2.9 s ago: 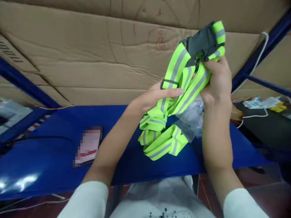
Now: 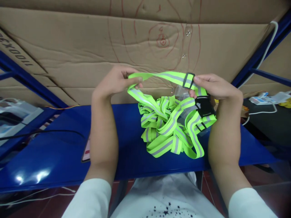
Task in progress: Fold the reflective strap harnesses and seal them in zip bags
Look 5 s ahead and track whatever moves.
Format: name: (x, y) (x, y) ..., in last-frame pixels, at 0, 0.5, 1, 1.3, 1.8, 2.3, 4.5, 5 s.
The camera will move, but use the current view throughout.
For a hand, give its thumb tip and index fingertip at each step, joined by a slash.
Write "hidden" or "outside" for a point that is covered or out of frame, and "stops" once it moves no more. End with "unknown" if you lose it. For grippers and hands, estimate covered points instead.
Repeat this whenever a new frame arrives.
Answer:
neon green reflective harness with black buckle: (178, 106) (175, 116) (173, 111) (165, 112) (163, 111) (163, 117) hidden (153, 123)
left hand: (144, 81)/(143, 83) (168, 111)/(188, 102) (164, 96)/(170, 85) (161, 99)/(166, 82) (159, 96)/(160, 90) (158, 98)/(159, 92) unknown
right hand: (192, 80)/(192, 94) (162, 87)/(160, 93) (172, 73)/(170, 83) (158, 98)/(155, 78) (159, 92)/(153, 74) (162, 105)/(157, 84) unknown

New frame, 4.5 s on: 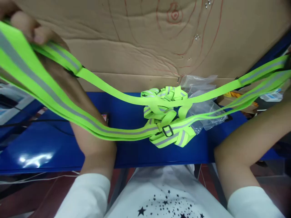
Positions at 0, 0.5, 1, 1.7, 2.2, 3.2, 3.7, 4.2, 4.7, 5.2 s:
neon green reflective harness with black buckle: hidden (156, 114) (164, 113) (163, 104) (161, 104) (162, 104) (174, 95) (171, 97) (170, 96) (163, 98)

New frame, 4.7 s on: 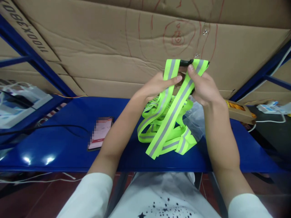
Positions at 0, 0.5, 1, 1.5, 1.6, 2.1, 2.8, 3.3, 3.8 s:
neon green reflective harness with black buckle: (172, 104) (166, 106) (164, 111) (169, 109) (166, 112) (170, 103) (168, 110) (164, 108) (171, 101)
left hand: (187, 79)/(188, 75) (182, 89)/(184, 78) (180, 98)/(183, 90) (187, 105)/(187, 98) (186, 102)/(186, 96) (186, 98)/(189, 95) (185, 113)/(193, 108) (181, 106)/(184, 105) (182, 104)/(189, 102)
right hand: (186, 65)/(175, 72) (179, 71)/(185, 64) (172, 78)/(176, 80) (183, 73)/(184, 72) (182, 73)/(182, 83) (178, 72)/(180, 71) (178, 72)/(178, 78) (166, 93)/(164, 79) (185, 75)/(185, 64)

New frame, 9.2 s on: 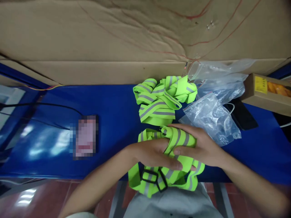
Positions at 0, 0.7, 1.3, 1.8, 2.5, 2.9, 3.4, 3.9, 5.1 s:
neon green reflective harness with black buckle: (168, 154) (177, 157) (182, 156) (178, 159) (185, 152) (192, 158) (199, 167) (196, 157) (192, 177)
left hand: (189, 171)/(193, 177) (195, 160)/(198, 161) (192, 169)/(194, 164) (190, 168)/(190, 163) (194, 167)/(195, 157) (204, 180)/(197, 143) (206, 198)/(204, 179) (200, 194)/(201, 180) (195, 205)/outside
right hand: (171, 151)/(168, 126) (184, 131)/(185, 126) (189, 120)/(181, 119) (182, 151)/(172, 126) (188, 146)/(187, 122) (195, 143)/(200, 126) (205, 153)/(198, 139) (206, 140)/(198, 138) outside/(183, 144)

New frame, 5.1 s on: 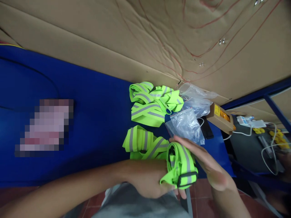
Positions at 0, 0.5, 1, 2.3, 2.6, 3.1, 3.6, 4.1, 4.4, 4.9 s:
neon green reflective harness with black buckle: (181, 166) (177, 160) (184, 150) (164, 142) (167, 132) (164, 127) (162, 126) (158, 121) stops
clear plastic zip bag: (186, 127) (186, 127) (186, 127) (186, 127) (186, 127) (186, 127) (186, 127) (184, 132) (185, 128) (190, 131)
left hand: (181, 189)/(192, 212) (176, 188)/(181, 199) (180, 158)/(171, 136) (170, 167)/(172, 119) (165, 141)/(164, 114) (173, 136)/(161, 113) (171, 133)/(160, 115) (170, 126)/(158, 108) stops
right hand: (214, 192)/(176, 140) (168, 173)/(173, 138) (184, 167)/(180, 130) (171, 140)/(170, 121) (175, 130)/(175, 119) (172, 131)/(170, 126) unknown

